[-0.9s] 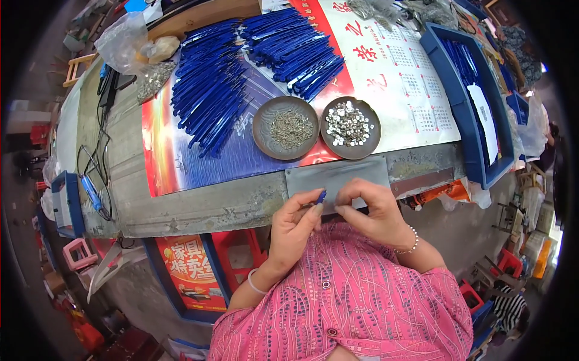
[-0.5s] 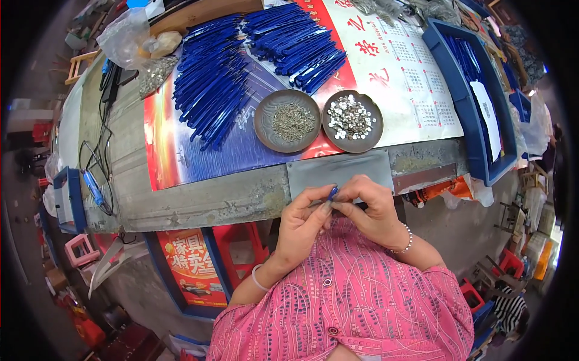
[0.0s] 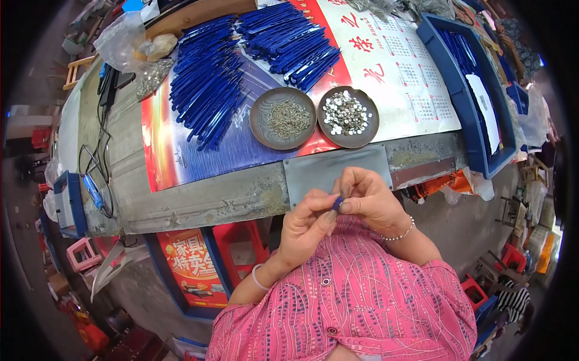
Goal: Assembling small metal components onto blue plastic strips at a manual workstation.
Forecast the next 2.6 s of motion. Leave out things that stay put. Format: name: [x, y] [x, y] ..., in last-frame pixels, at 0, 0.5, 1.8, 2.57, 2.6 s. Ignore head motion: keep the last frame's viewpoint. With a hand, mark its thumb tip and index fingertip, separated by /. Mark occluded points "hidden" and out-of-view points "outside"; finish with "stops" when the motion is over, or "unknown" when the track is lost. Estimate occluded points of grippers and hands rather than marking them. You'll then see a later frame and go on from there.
blue plastic strip: [337, 203] [329, 196] [342, 187] stops
left hand: [331, 215]/[336, 198] [324, 209]/[323, 194] [337, 203]/[337, 185] [335, 200]/[338, 176] [335, 200]/[338, 177]
right hand: [340, 204]/[347, 194] [332, 201]/[334, 193] [332, 193]/[342, 196] [344, 193]/[349, 186] [344, 193]/[349, 186]

